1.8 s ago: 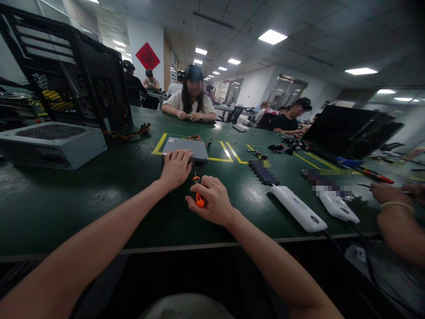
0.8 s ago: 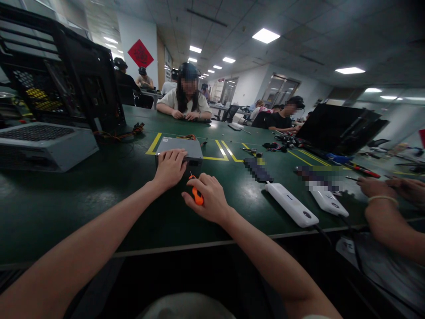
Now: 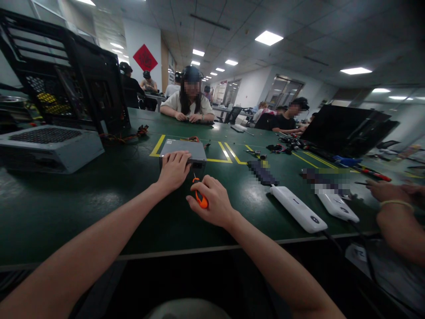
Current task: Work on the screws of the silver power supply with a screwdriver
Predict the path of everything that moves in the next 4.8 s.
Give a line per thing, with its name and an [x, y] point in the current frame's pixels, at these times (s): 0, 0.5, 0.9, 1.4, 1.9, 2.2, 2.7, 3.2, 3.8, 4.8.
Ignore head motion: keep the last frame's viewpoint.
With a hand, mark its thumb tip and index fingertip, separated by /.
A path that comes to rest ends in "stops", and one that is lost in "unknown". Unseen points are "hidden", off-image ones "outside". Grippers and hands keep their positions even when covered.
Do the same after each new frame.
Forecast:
right hand: [190, 197]/[193, 192] [196, 191]/[195, 184] [193, 195]/[192, 186] [197, 193]/[196, 184] [196, 196]/[196, 190] [198, 189]/[197, 183] [197, 189]/[197, 183] [197, 191]/[197, 185] stops

